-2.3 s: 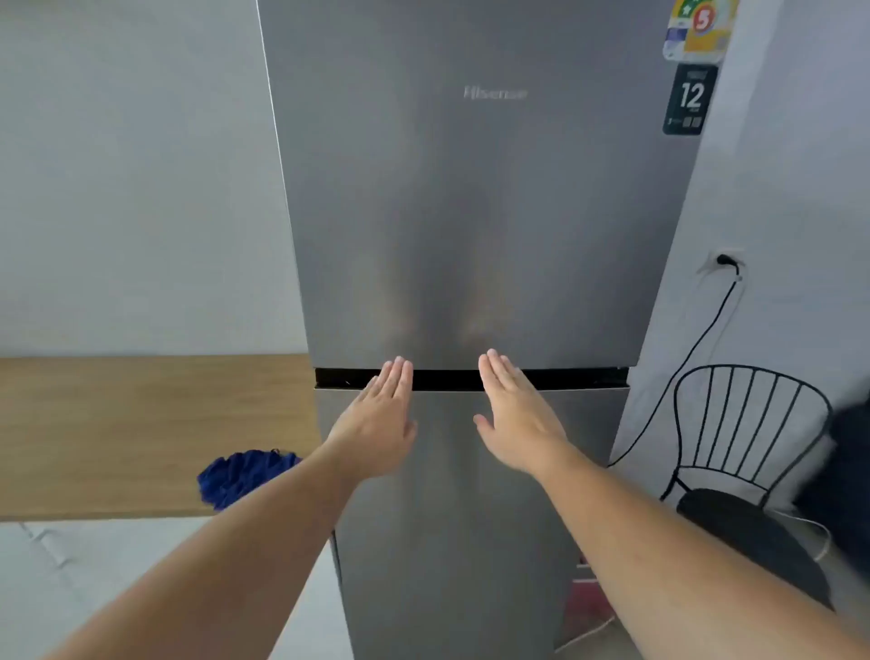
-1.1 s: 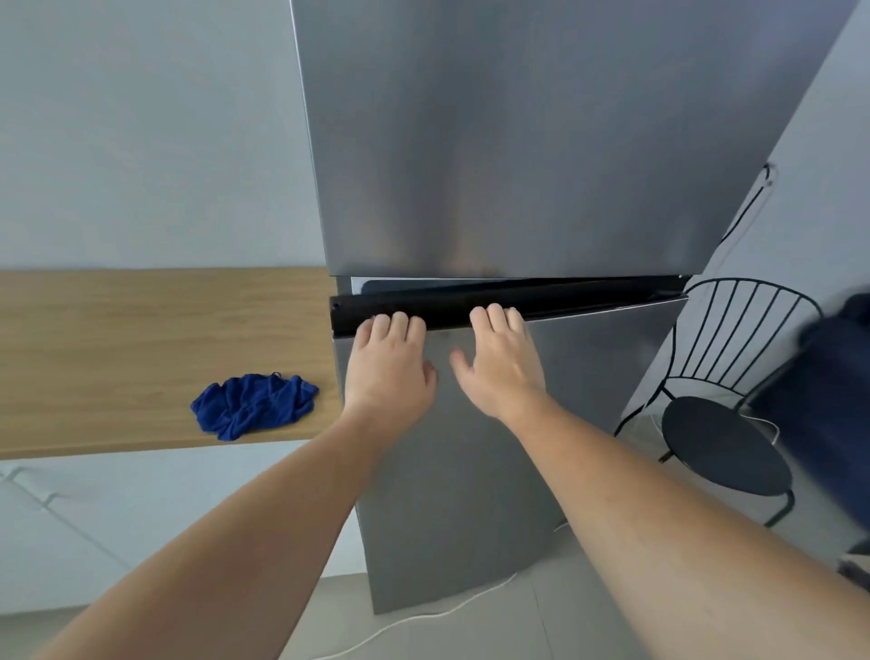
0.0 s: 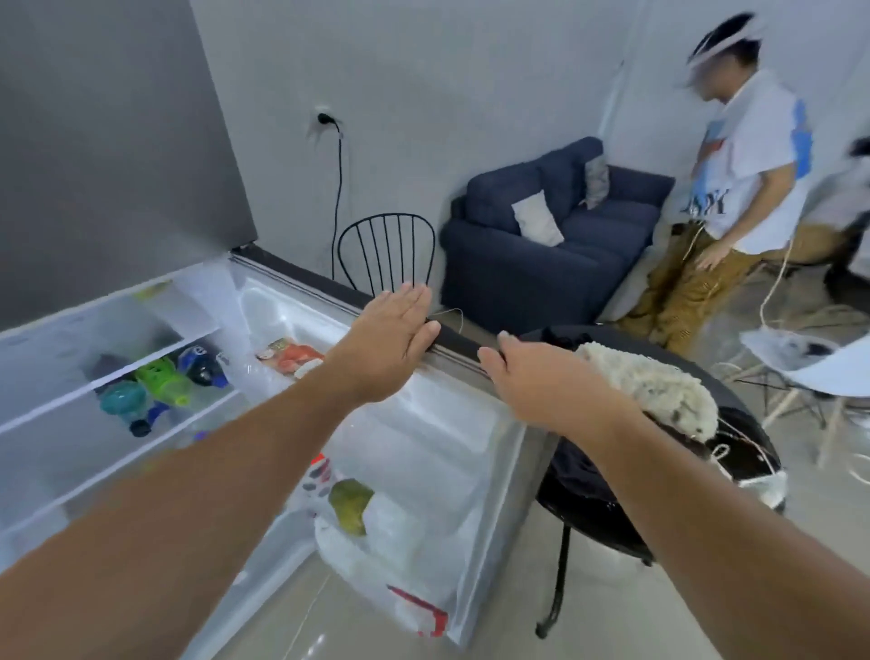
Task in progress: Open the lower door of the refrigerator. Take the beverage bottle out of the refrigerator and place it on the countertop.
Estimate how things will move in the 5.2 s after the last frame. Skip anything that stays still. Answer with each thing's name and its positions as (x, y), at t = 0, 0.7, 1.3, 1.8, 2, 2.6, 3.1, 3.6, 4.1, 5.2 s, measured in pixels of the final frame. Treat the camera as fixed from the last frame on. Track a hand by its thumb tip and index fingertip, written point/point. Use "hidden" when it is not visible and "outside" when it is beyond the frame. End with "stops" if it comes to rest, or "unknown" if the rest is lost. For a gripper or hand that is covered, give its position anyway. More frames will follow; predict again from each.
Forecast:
gray lower refrigerator door: (387, 449) (399, 410) (470, 419) stops
teal syrup bottle with black label: (120, 396) (120, 396) (120, 396) (120, 396) (131, 398) (126, 411) (87, 478) outside outside outside
cola bottle with blue label: (198, 365) (198, 365) (198, 365) (198, 365) (200, 357) (211, 375) (191, 443) outside outside outside
left hand: (433, 321)/(427, 287) (464, 309)/(454, 268) (203, 438)/(166, 408) (138, 420)/(105, 397) (137, 395)/(119, 387) (148, 425)/(120, 392) (106, 502)/(90, 448) outside outside outside
right hand: (488, 346)/(502, 352) (527, 296)/(549, 287) (204, 429)/(207, 413) (187, 394)/(184, 353) (196, 388)/(192, 350) (207, 403)/(209, 366) (183, 482)/(198, 429) outside outside outside

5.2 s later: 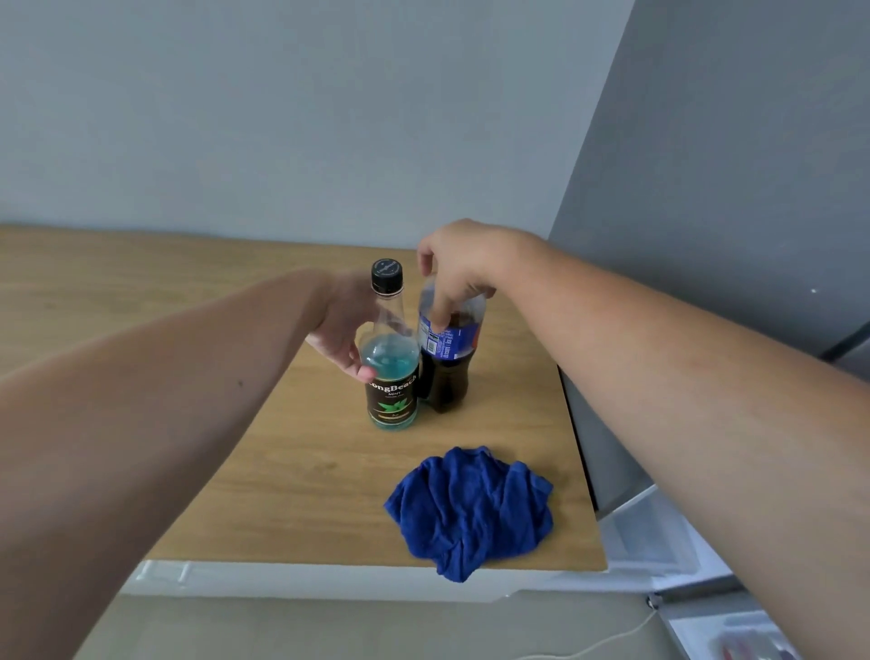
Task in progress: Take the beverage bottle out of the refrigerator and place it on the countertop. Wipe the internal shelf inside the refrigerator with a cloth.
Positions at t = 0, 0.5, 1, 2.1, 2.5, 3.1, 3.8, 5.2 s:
green tea bottle: (722, 404) (722, 404) (722, 404) (761, 398) (745, 469) (859, 619) (383, 417) (336, 403)
blue cloth: (470, 509) (470, 509) (470, 509) (470, 509) (470, 509) (470, 509) (470, 509) (512, 543)
left hand: (401, 300)/(413, 342) (350, 375)/(351, 386) outside/(689, 633) (739, 456)/(747, 402) (750, 485)/(761, 432) outside (440, 461)/(397, 444) (528, 570)/(500, 521)
right hand: (437, 331)/(427, 280) (443, 367)/(473, 290) outside/(739, 648) (775, 447)/(781, 401) (786, 510)/(794, 467) outside (377, 400)/(413, 376) (519, 581)/(510, 540)

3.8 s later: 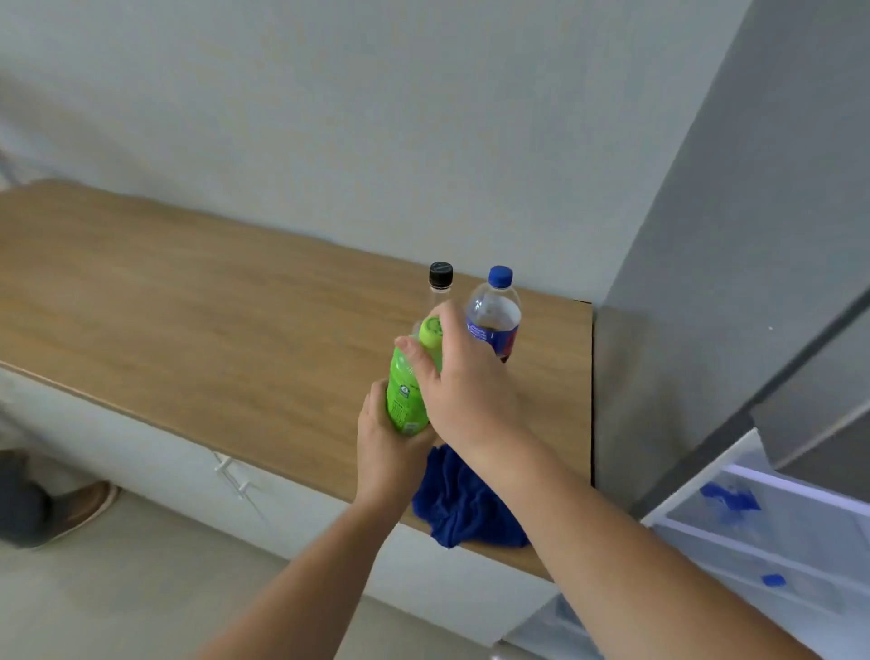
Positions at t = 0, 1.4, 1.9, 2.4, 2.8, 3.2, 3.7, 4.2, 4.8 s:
green tea bottle: (413, 378) (389, 376) stops
blue cloth: (465, 504) (503, 538) outside (789, 526) (734, 497) (764, 499) (664, 449) (623, 385) (750, 491)
left hand: (445, 418)/(417, 395) (506, 553)/(495, 511) outside/(767, 627) (736, 547)/(734, 499) (658, 497)/(620, 456) (677, 522)/(621, 457) stops
right hand: (401, 332)/(430, 328) (497, 563)/(499, 529) outside/(776, 657) (827, 551)/(820, 532) (738, 504)/(730, 479) (775, 503)/(770, 502) (672, 453)/(656, 440) (656, 401)/(651, 393) (753, 517)/(743, 519)

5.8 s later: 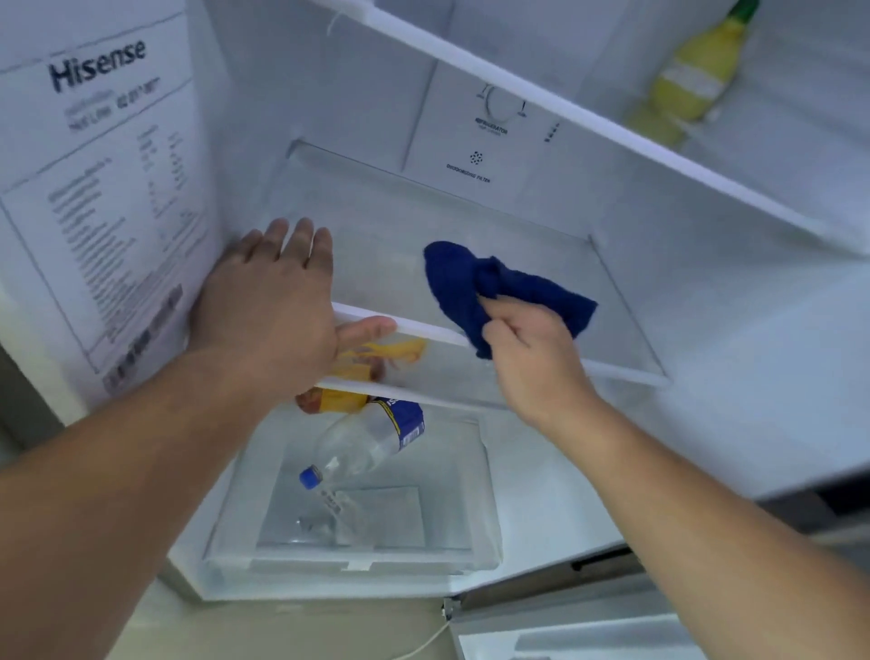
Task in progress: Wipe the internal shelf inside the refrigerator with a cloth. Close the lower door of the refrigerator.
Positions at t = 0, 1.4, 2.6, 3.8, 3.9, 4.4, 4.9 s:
gray lower refrigerator door: (585, 633) (585, 633) (585, 633) (585, 633) (585, 633) outside outside
blue cloth: (496, 293) (584, 304) hidden hidden hidden hidden hidden
right hand: (496, 325)/(475, 346) (577, 327)/(559, 332) unknown

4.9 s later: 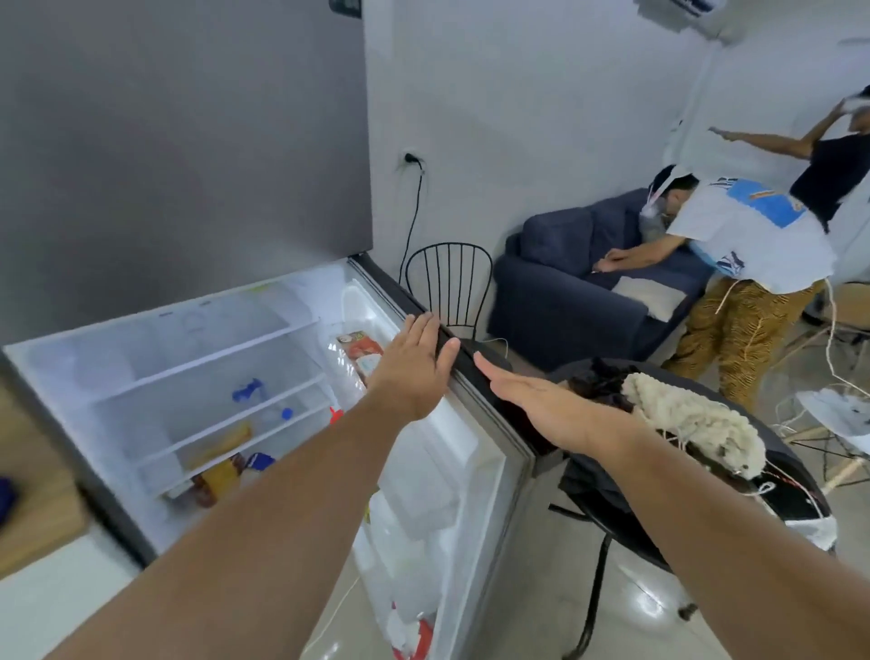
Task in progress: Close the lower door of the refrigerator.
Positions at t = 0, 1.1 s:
gray lower refrigerator door: (415, 476) (294, 449)
left hand: (453, 339)/(435, 315) (134, 416)/(67, 355)
right hand: (490, 373)/(473, 349) (151, 390)/(147, 332)

